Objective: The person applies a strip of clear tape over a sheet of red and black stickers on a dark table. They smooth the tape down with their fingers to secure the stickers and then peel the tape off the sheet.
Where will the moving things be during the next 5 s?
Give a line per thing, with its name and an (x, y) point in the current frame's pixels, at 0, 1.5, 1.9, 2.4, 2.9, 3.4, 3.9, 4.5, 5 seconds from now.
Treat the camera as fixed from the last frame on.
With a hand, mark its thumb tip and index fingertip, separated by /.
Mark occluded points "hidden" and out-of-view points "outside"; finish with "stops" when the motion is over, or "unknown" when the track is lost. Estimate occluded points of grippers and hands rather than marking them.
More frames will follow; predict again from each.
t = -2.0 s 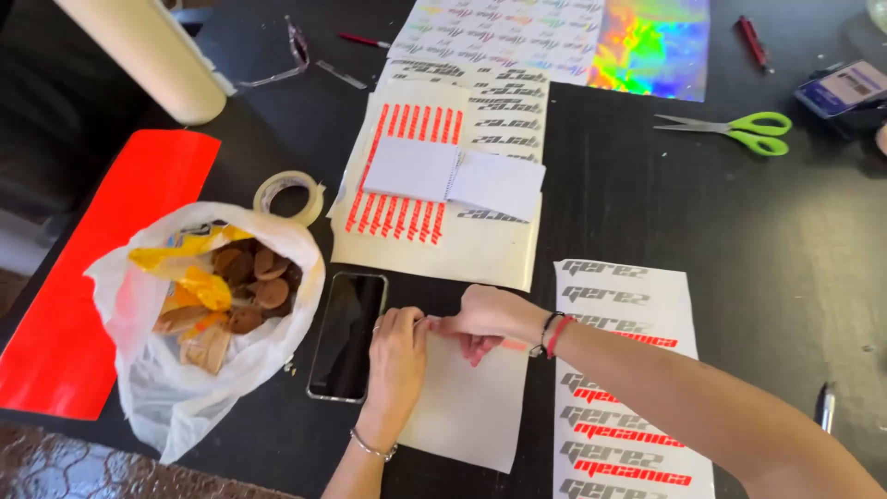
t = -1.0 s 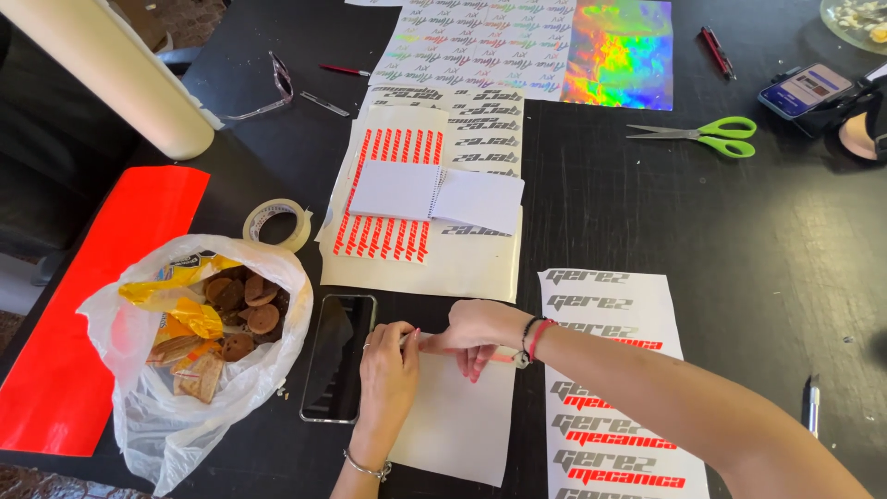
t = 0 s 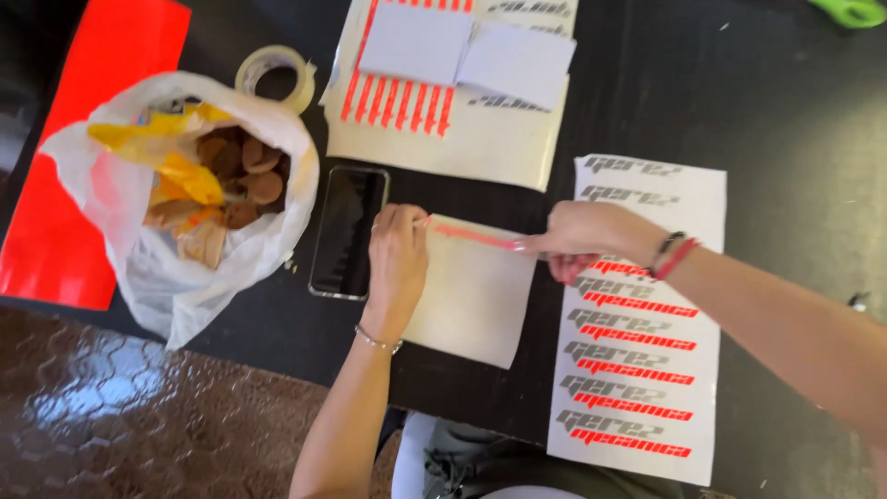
left hand: (422, 224)/(424, 226) (430, 228)/(428, 241) (430, 230)/(425, 228) (432, 232)/(431, 231) (436, 219)/(428, 223) (430, 211)/(423, 220) (426, 210)/(420, 219) (421, 210)/(417, 219) (443, 212)/(438, 216)
right hand: (517, 249)/(559, 283) (461, 244)/(488, 267) (464, 241)/(484, 267) (477, 241)/(492, 270) (455, 240)/(494, 269) (470, 236)/(496, 268) (485, 242)/(510, 275) (510, 250)/(536, 280) (511, 251)/(536, 279)

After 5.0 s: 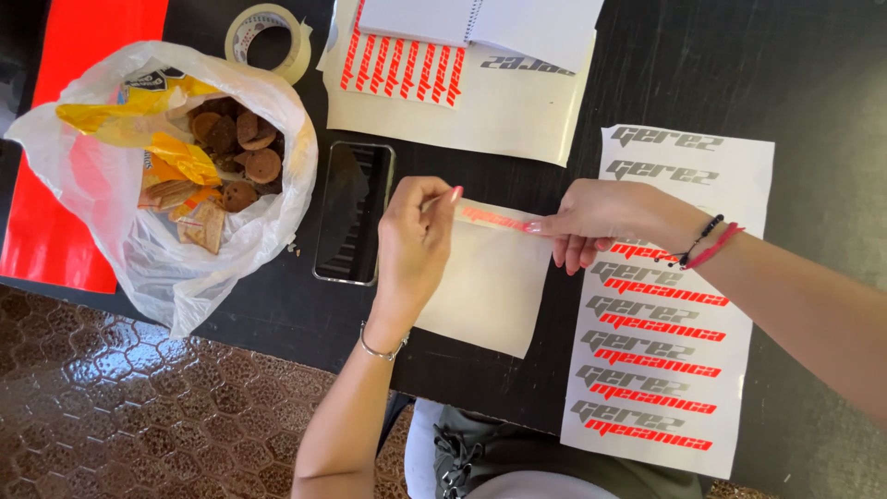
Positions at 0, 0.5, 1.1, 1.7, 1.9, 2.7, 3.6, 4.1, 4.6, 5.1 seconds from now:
clear tape strip with red lettering: (499, 219) (517, 221) (516, 222) (516, 223) (513, 222) (529, 229) (765, 160) (705, 186) stops
left hand: (456, 191)/(450, 195) (495, 196)/(500, 196) (476, 196)/(476, 199) (465, 195)/(463, 195) (458, 194)/(459, 193) (472, 204)/(476, 209) (693, 135)/(677, 124) (629, 168)/(633, 153) stops
right hand: (530, 231)/(556, 262) (535, 229)/(552, 261) (555, 236)/(576, 267) (560, 234)/(577, 267) (553, 233)/(576, 268) (586, 244)/(593, 270) (853, 170)/(838, 167) (779, 186)/(781, 208) (773, 201)/(779, 209) (778, 196)/(789, 202)

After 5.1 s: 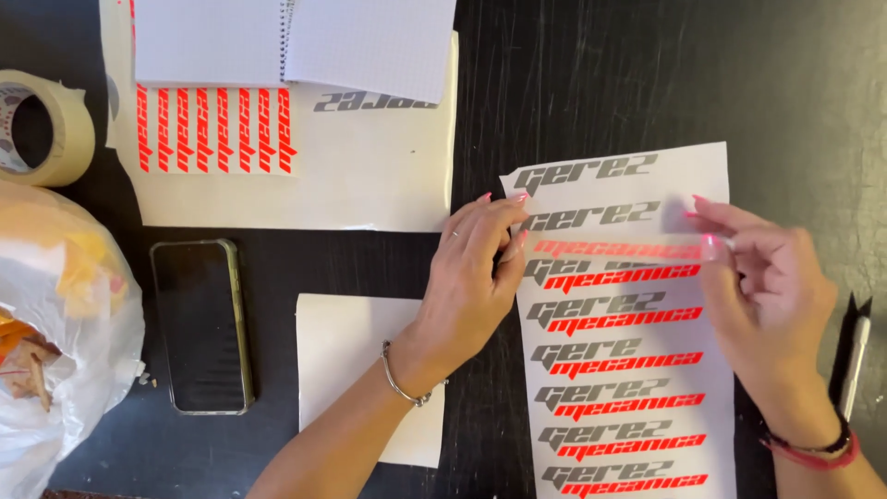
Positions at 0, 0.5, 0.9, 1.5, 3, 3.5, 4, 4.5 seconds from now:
left hand: (519, 237)/(527, 222) (514, 247)/(534, 230) (526, 241)/(540, 240) stops
right hand: (718, 245)/(733, 255) (707, 260)/(721, 273) stops

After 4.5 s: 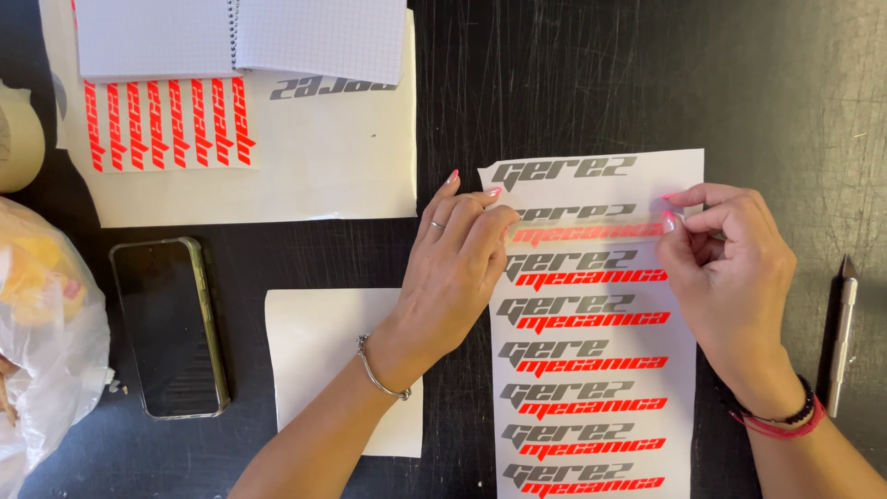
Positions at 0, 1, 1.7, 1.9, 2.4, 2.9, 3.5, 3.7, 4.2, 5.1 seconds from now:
left hand: (488, 226)/(513, 218) (495, 226)/(511, 217) (492, 227)/(509, 220) (489, 226)/(511, 223) (487, 228)/(512, 225) (495, 229)/(509, 237) (496, 227)/(508, 242) (502, 231)/(512, 239) (500, 231)/(511, 238) (496, 228)/(511, 219)
right hand: (682, 229)/(688, 242) (680, 228)/(688, 241) (679, 226)/(687, 242) (681, 229)/(688, 242) (681, 227)/(685, 241) (681, 226)/(685, 240) (679, 223)/(688, 236) (679, 229)/(694, 233) (683, 226)/(699, 230) (684, 221)/(705, 230)

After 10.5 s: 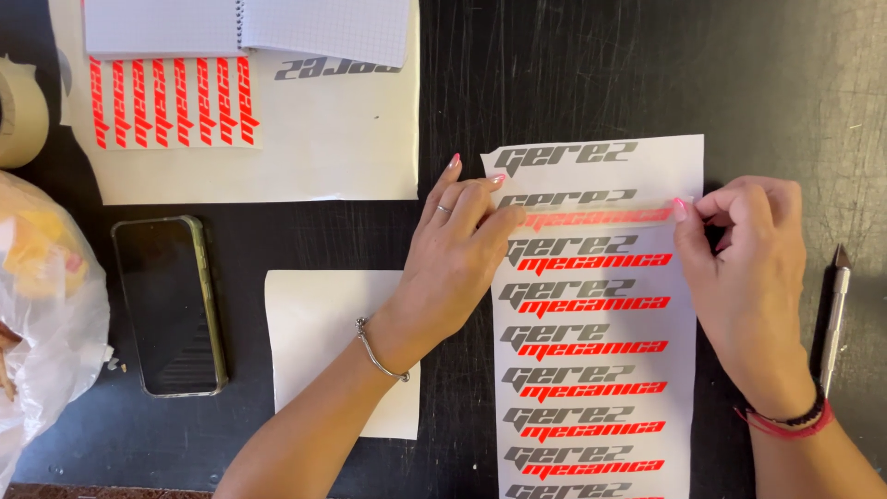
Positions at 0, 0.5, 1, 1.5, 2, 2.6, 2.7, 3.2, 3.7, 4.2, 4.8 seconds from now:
left hand: (494, 214)/(512, 221) (497, 215)/(513, 220) (500, 213)/(516, 223) (498, 213)/(513, 220) (496, 214)/(511, 204) (497, 214)/(510, 198) (496, 214)/(511, 201) (511, 215)/(520, 195) (497, 213)/(517, 199) (497, 213)/(520, 202) (497, 213)/(522, 204)
right hand: (684, 212)/(704, 216) (683, 211)/(738, 199) (529, 286)/(526, 223) (679, 265)/(676, 207) (572, 283)/(567, 221) (533, 282)/(522, 226) (547, 277)/(526, 224) (546, 266)/(555, 227) (555, 267)/(556, 228) (555, 266)/(556, 227) (566, 267)/(552, 225)

